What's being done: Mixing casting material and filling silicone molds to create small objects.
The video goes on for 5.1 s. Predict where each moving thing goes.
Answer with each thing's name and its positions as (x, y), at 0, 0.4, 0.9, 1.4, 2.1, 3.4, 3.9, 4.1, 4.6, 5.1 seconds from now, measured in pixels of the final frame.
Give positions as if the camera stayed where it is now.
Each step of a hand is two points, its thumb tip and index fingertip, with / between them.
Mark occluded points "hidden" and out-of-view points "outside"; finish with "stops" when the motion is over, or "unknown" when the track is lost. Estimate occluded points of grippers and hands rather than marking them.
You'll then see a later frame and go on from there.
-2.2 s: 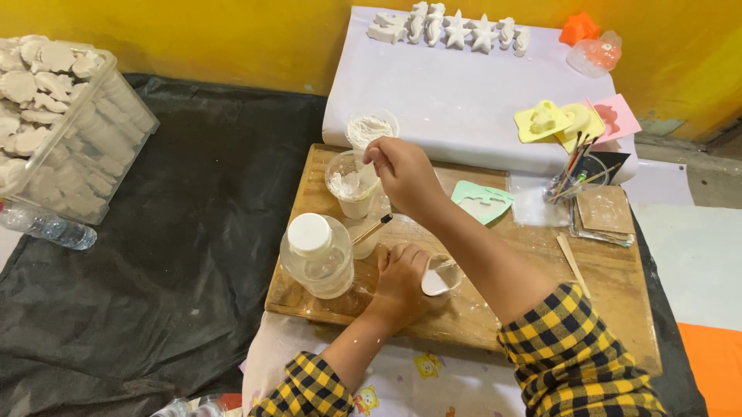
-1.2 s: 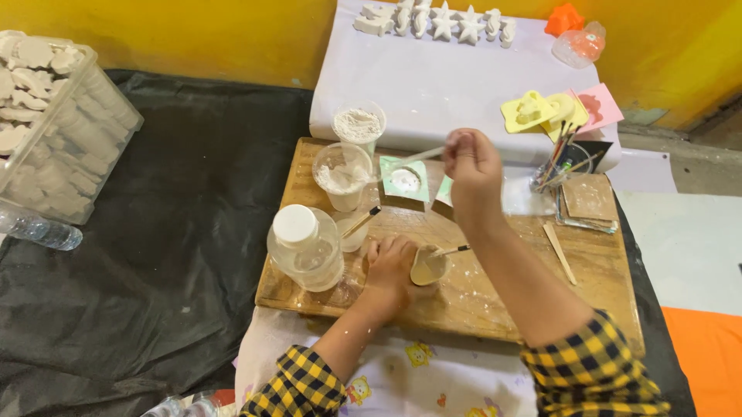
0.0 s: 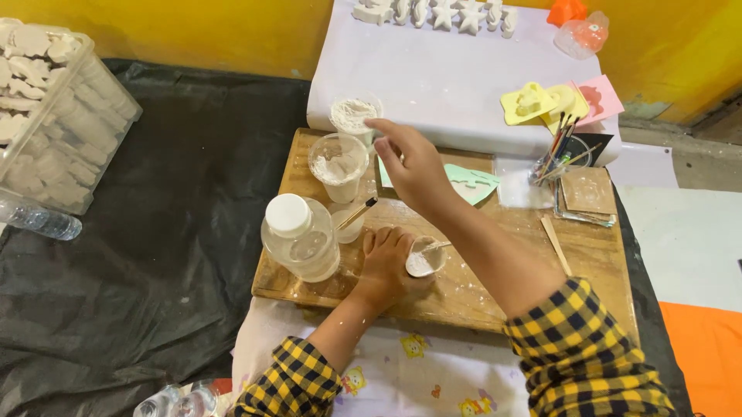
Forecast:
black-tipped stirring stick: (434, 247) (439, 249) (438, 261) (437, 260) (437, 247) (433, 255) (435, 243) (434, 246) (435, 259) (436, 263)
right hand: (378, 136)/(367, 121) (464, 254)/(465, 256) (447, 258)/(448, 262) (448, 255)/(448, 258) (454, 237)/(449, 247) (446, 248)/(447, 256) (463, 232)/(462, 248) (473, 234)/(461, 249) (460, 255)/(456, 262) (456, 257)/(449, 263)

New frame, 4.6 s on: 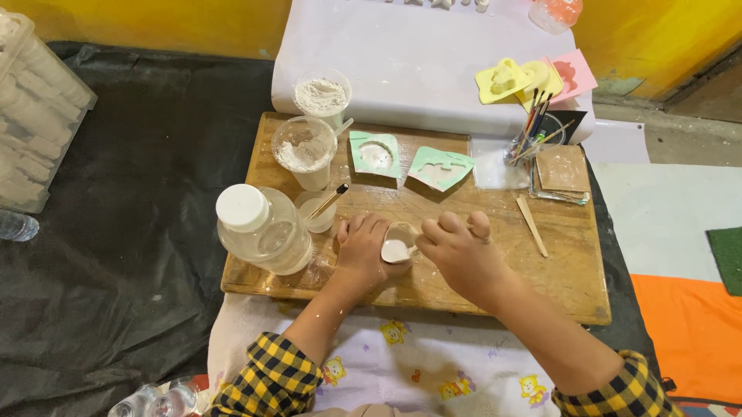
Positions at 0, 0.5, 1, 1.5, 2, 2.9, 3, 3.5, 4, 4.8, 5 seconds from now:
pink silicone mold: (570, 74) (570, 74) (570, 74) (576, 78) (583, 57) (477, 236) stops
right hand: (439, 243)/(434, 250) (434, 245)/(428, 251) (434, 249)/(439, 255) (604, 81)/(615, 90) (603, 62)/(608, 64) (504, 239)/(510, 230) (518, 229)/(533, 217) (408, 238)/(410, 237) (407, 246)/(411, 245) (420, 262)/(424, 266) (403, 254)/(407, 252)

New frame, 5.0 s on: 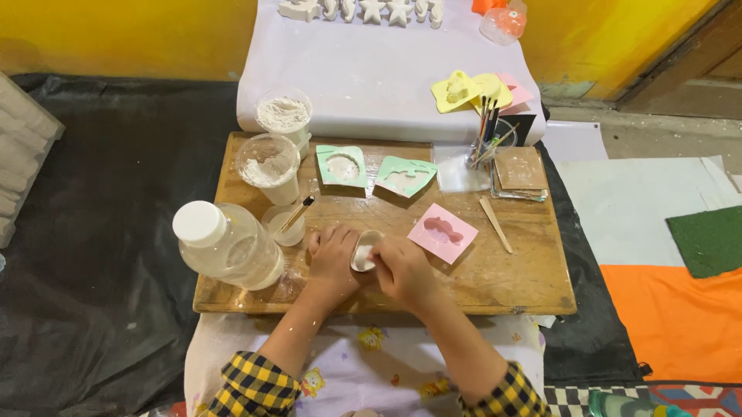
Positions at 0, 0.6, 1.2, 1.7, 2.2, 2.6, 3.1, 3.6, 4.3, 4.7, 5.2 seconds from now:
small mixing cup: (368, 251) (367, 254) (383, 240) (420, 225) (433, 223) (430, 224) (438, 225) (441, 225) (435, 226) (439, 224) (445, 227)
black-tipped stirring stick: (372, 257) (376, 245) (399, 227) (434, 209) (447, 210) (452, 216) (455, 217) (458, 215) (455, 226) (461, 219) (466, 221)
left hand: (373, 270)/(363, 242) (376, 276)/(362, 245) (395, 271)/(386, 231) (430, 259)/(423, 214) (432, 255)/(430, 213) (423, 251)/(422, 214) (420, 251)/(424, 219) (422, 251)/(424, 218) (413, 249)/(418, 220) (414, 243)/(424, 217) (413, 239)/(433, 217)
right hand: (371, 257)/(375, 255) (377, 241)/(382, 240) (411, 222)/(414, 221) (442, 208)/(449, 209) (457, 202)/(461, 207) (461, 211)/(461, 216) (470, 208)/(467, 216) (471, 207)/(470, 216) (468, 220)/(467, 226) (476, 213)/(472, 221) (484, 216)/(480, 225)

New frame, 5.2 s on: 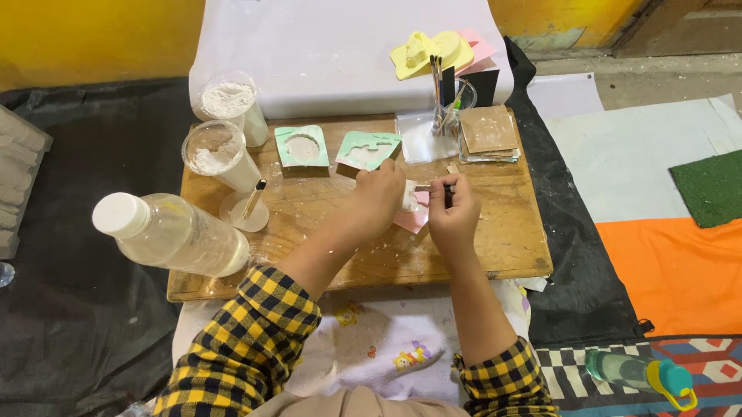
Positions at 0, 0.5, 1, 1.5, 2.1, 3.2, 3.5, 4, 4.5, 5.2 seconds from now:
black-tipped stirring stick: (424, 188) (423, 188) (423, 194) (426, 193) (421, 203) (421, 198) (418, 190) (416, 190) (418, 203) (423, 195)
left hand: (375, 211)/(392, 187) (369, 213)/(390, 188) (368, 214)/(386, 190) (364, 208)/(381, 186) (371, 204)/(391, 187) (366, 215)/(379, 188) (376, 231)/(385, 186) (379, 228)/(388, 186) (370, 211)/(384, 183) (368, 213)/(386, 181)
right hand: (437, 180)/(436, 190) (433, 181)/(432, 189) (438, 186)/(435, 195) (443, 189)/(443, 199) (434, 198)/(434, 206) (447, 195)/(445, 205) (430, 183)/(431, 193) (426, 180)/(425, 192) (425, 202)/(428, 204) (429, 194)/(428, 196)

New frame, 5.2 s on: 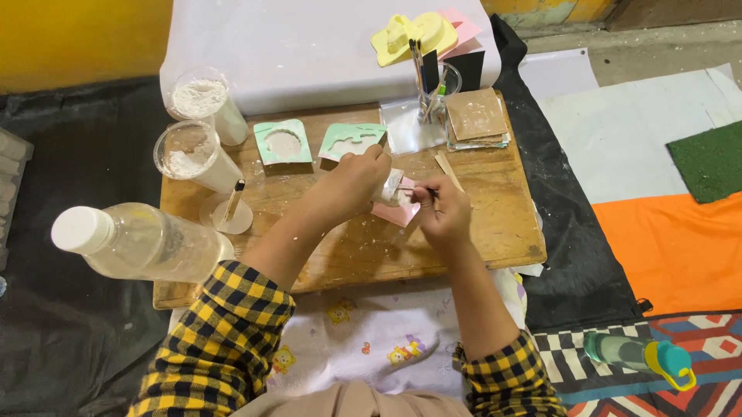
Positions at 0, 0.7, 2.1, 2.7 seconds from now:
small mixing cup: (391, 186) (386, 190) (381, 191) (341, 197)
left hand: (357, 210)/(373, 176) (352, 197)/(374, 172) (344, 199)/(371, 175) (353, 223)/(339, 187)
right hand: (417, 187)/(417, 189) (410, 185)/(412, 187) (428, 193)/(430, 199) (443, 187)/(441, 193)

